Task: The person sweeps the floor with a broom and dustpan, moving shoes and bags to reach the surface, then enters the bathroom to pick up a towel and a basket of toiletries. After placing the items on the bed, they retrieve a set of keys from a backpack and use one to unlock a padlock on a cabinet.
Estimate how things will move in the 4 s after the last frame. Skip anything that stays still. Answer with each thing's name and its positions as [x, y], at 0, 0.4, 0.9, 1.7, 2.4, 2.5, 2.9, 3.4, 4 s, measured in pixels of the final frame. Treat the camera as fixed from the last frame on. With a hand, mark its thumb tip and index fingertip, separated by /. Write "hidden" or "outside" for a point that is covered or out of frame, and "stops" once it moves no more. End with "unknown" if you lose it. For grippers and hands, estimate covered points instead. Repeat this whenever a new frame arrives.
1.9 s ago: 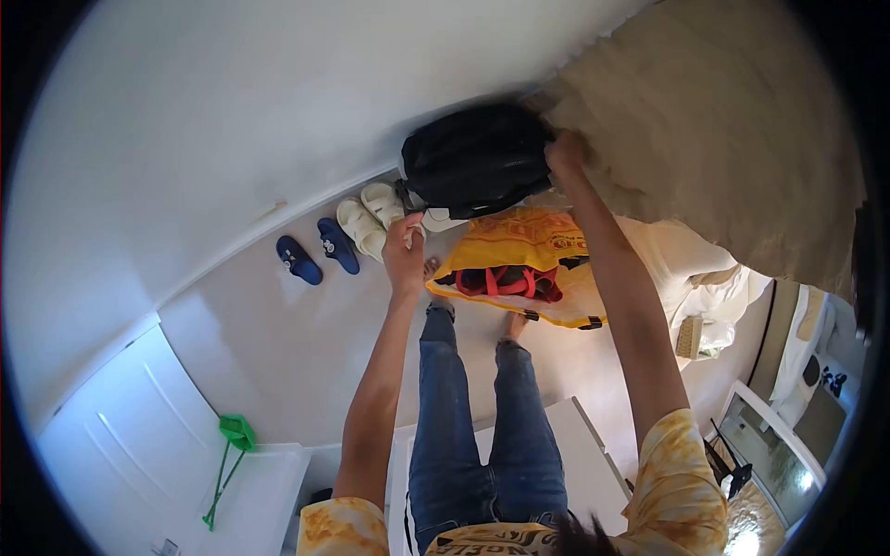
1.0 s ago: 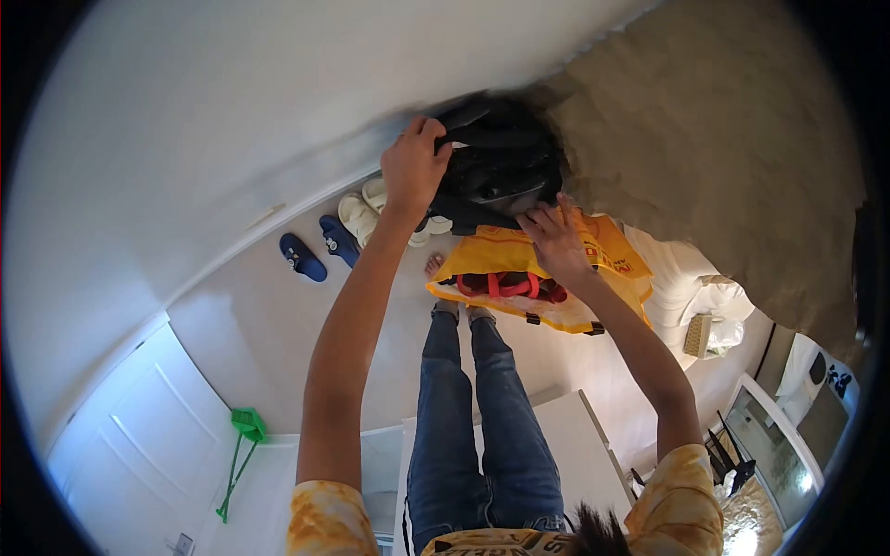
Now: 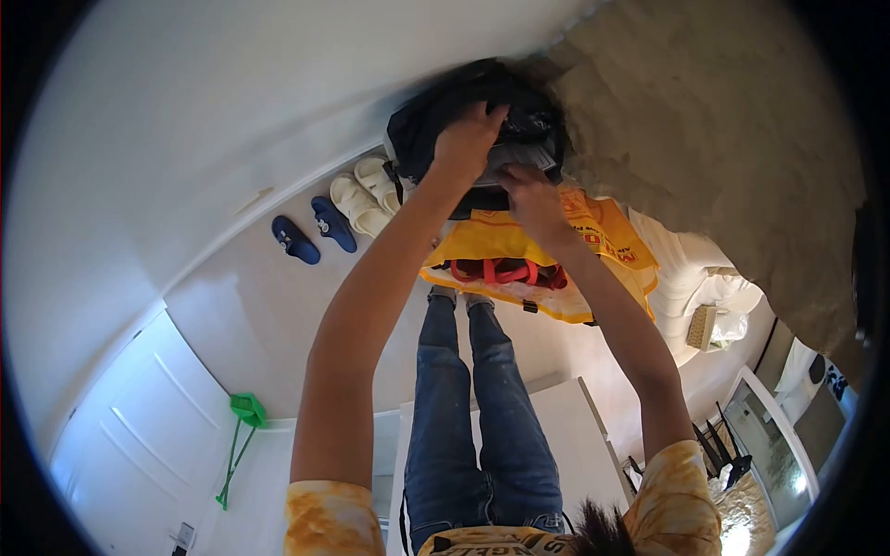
bunch of keys on a patterned lanyard: hidden hidden hidden hidden hidden [471, 134] [427, 160] [483, 124] [470, 131]
left hand: [482, 141]/[501, 111] [469, 109]/[482, 96] [463, 105]/[488, 89] [452, 117]/[489, 96] [443, 151]/[439, 149] [433, 158]/[429, 154] [382, 174]/[389, 170] [380, 151]/[397, 151] [460, 127]/[461, 111]
right hand: [515, 193]/[499, 172] [514, 203]/[497, 185] [499, 150]/[483, 123] [453, 152]/[458, 146] [472, 133]/[484, 129] [473, 134]/[486, 131] [474, 152]/[468, 136] [528, 98]/[513, 77] [493, 111]/[475, 81]

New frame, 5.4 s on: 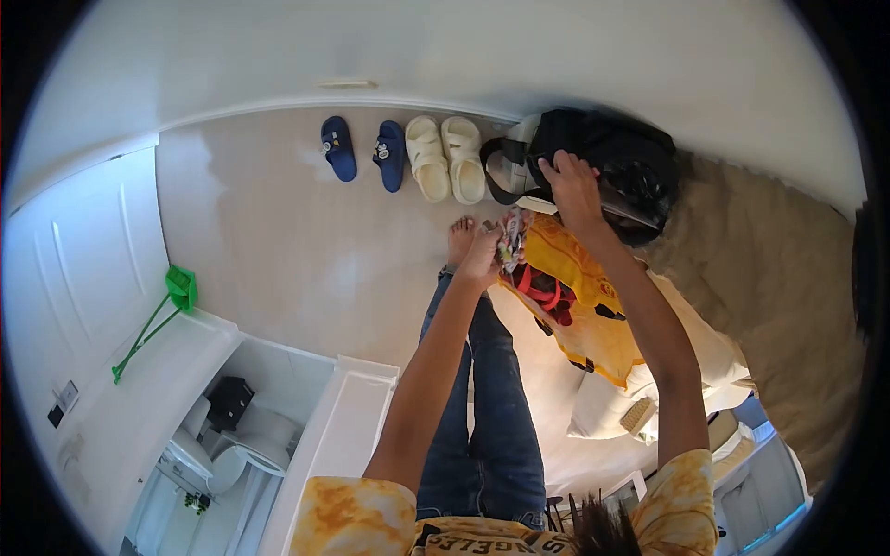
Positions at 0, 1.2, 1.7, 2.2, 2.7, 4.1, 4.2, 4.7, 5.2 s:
black backpack: [606, 170] [584, 157] [605, 165] [608, 172] [616, 179] [589, 178] [598, 173] [605, 170] [596, 168]
bunch of keys on a patterned lanyard: [512, 240] [418, 232] [480, 234] [528, 184] [560, 190] [514, 158] [517, 157] [499, 181] [576, 545]
left hand: [501, 216]/[517, 218] [410, 222]/[420, 222] [477, 215]/[484, 213] [531, 181]/[541, 159] [558, 181]/[578, 154] [516, 152]/[530, 147] [518, 150]/[531, 142] [514, 168]/[515, 165] [592, 543]/[586, 537]
right hand: [554, 177]/[550, 162] [480, 126]/[478, 125] [608, 195]/[614, 181] [554, 176]/[553, 161] [598, 196]/[607, 188] [543, 164]/[535, 175] [553, 173]/[549, 183] [656, 243]/[652, 248] [566, 551]/[579, 542]

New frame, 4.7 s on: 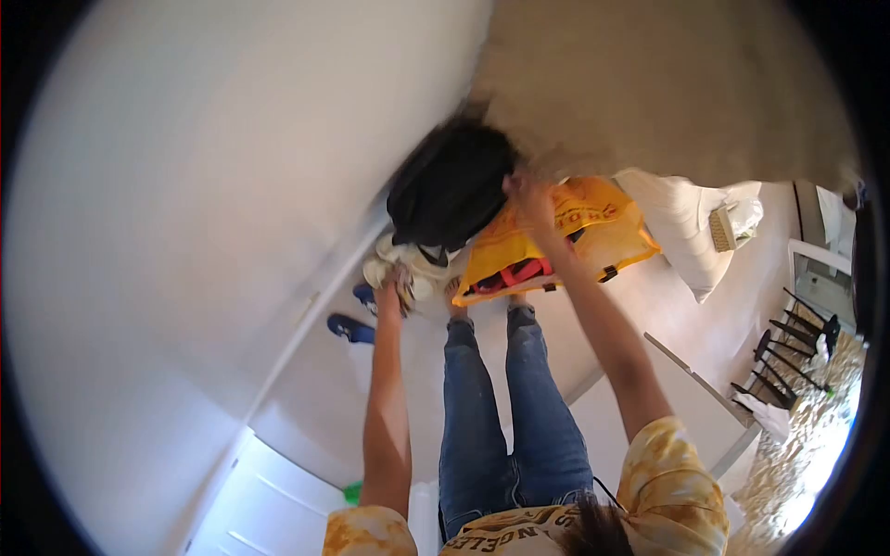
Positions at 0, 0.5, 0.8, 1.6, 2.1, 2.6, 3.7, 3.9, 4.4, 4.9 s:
bunch of keys on a patterned lanyard: [402, 285] [724, 416] [780, 418] [809, 388] [804, 410] [782, 435] [730, 428] stops
left hand: [398, 271]/[400, 265] [732, 405]/[730, 400] [789, 395]/[783, 403] [811, 381]/[804, 389] [808, 409]/[802, 412] [784, 436]/[779, 437] [728, 436]/[729, 434] stops
right hand: [513, 186]/[519, 188] [720, 428]/[730, 408] [777, 439]/[779, 423] [780, 451]/[779, 450] [804, 409]/[802, 411] [781, 435]/[780, 434] [730, 426]/[729, 422] stops

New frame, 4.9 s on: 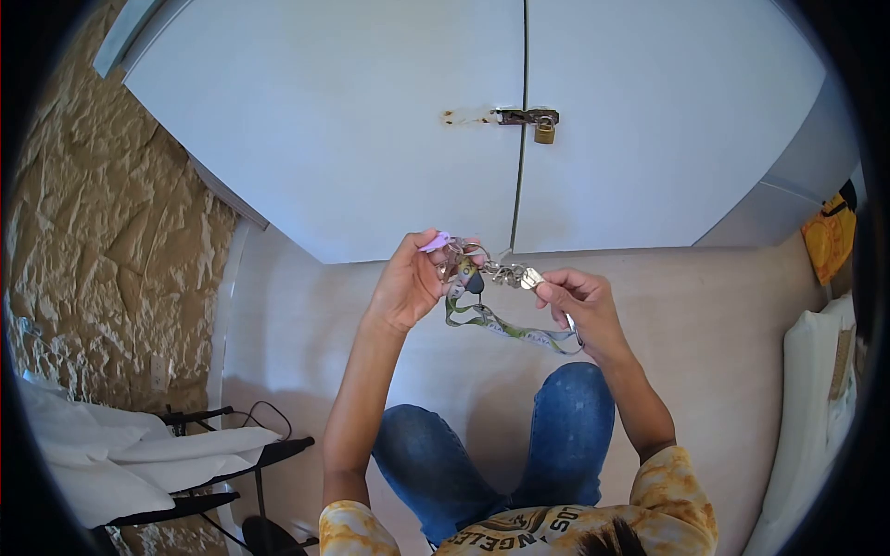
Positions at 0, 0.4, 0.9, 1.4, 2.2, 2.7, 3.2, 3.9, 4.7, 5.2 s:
bunch of keys on a patterned lanyard: [489, 274] [482, 285] [455, 290] [431, 302] [431, 290] [441, 279] [437, 271] [431, 270] [425, 265] [428, 257]
left hand: [432, 227]/[443, 248] [430, 224]/[443, 238] [399, 198]/[401, 219] [384, 199]/[388, 229] [382, 201]/[396, 231] [374, 206]/[381, 228] [365, 217]/[373, 234] [370, 218]/[375, 242] [367, 229]/[371, 249] [369, 210]/[382, 227]
right hand: [545, 287]/[537, 286] [527, 304]/[526, 298] [477, 340]/[479, 331] [467, 316]/[459, 303] [451, 321]/[442, 308] [470, 289]/[472, 272] [463, 286]/[465, 289] [469, 253]/[459, 275] [449, 280]/[448, 272] [465, 244]/[465, 243]

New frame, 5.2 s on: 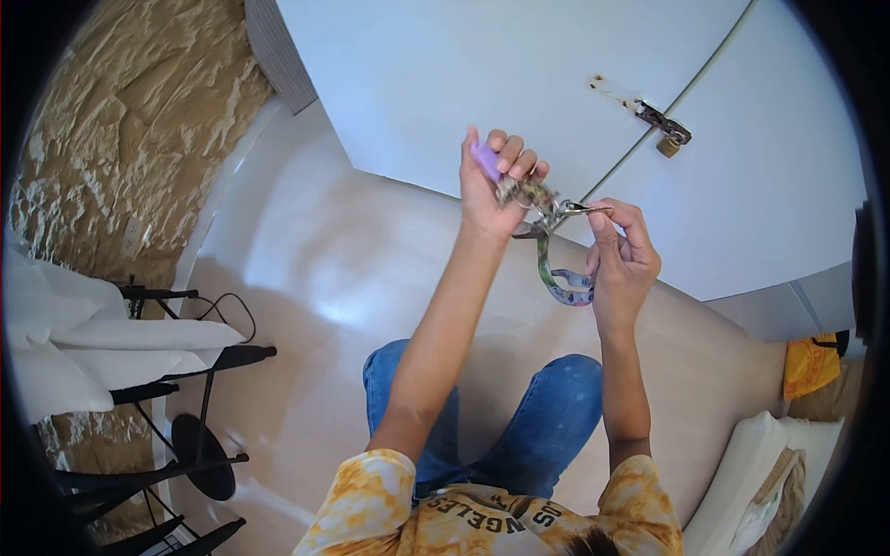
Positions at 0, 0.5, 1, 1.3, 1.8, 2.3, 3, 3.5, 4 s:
bunch of keys on a patterned lanyard: [545, 208] [582, 238] [583, 249] [604, 246] [621, 254] [661, 234] [678, 229] [676, 221] [679, 215]
brass padlock: [667, 146] [667, 146] [667, 146] [667, 146] [667, 146] [678, 156] [688, 158] stops
left hand: [488, 128]/[502, 153] [599, 217]/[603, 215] [605, 214]/[606, 220] [626, 210]/[621, 205] [649, 213]/[640, 213] [683, 156]/[665, 144] [684, 152]/[684, 154] [687, 156]/[675, 154] [693, 157]/[674, 156]
right hand: [599, 215]/[594, 213] [626, 202]/[614, 203] [637, 202]/[618, 197] [652, 224]/[610, 216] [648, 226]/[631, 221] [684, 204]/[673, 203] [709, 195]/[700, 196] [709, 186]/[700, 188] [710, 176]/[704, 184]

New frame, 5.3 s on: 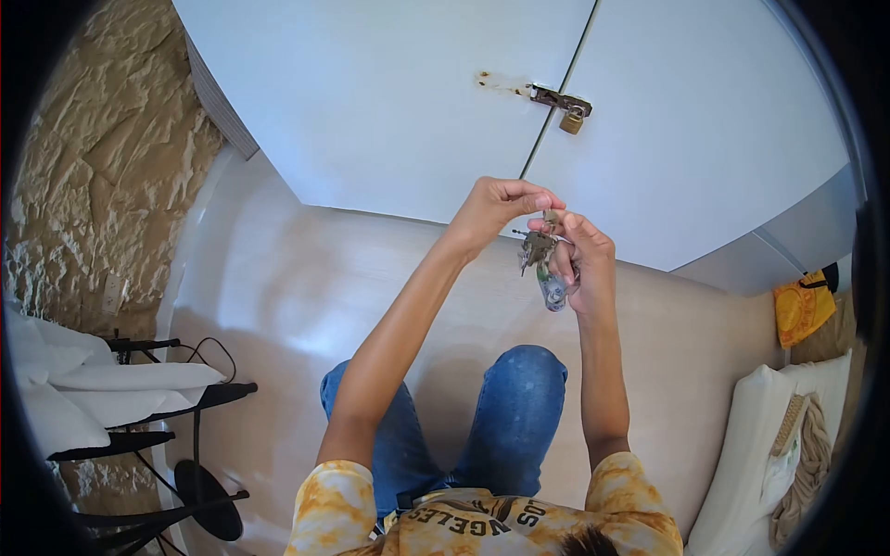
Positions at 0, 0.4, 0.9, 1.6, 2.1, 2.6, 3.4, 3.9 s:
bunch of keys on a patterned lanyard: [541, 247] [530, 241] [560, 237] [541, 220] [535, 211] [537, 230] [527, 225] [540, 234]
left hand: [550, 197]/[554, 204] [555, 186]/[557, 197] [536, 229]/[547, 222] [504, 214]/[508, 179] [456, 188]/[474, 183] [521, 241]/[521, 209] [528, 219]/[531, 204] [512, 214]/[525, 209]
right hand: [574, 215]/[552, 217] [554, 224]/[538, 219] [596, 199]/[579, 191] [601, 202]/[581, 199] [596, 216]/[572, 219] [580, 199]/[565, 192] [562, 222]/[549, 209] [562, 224]/[563, 218]

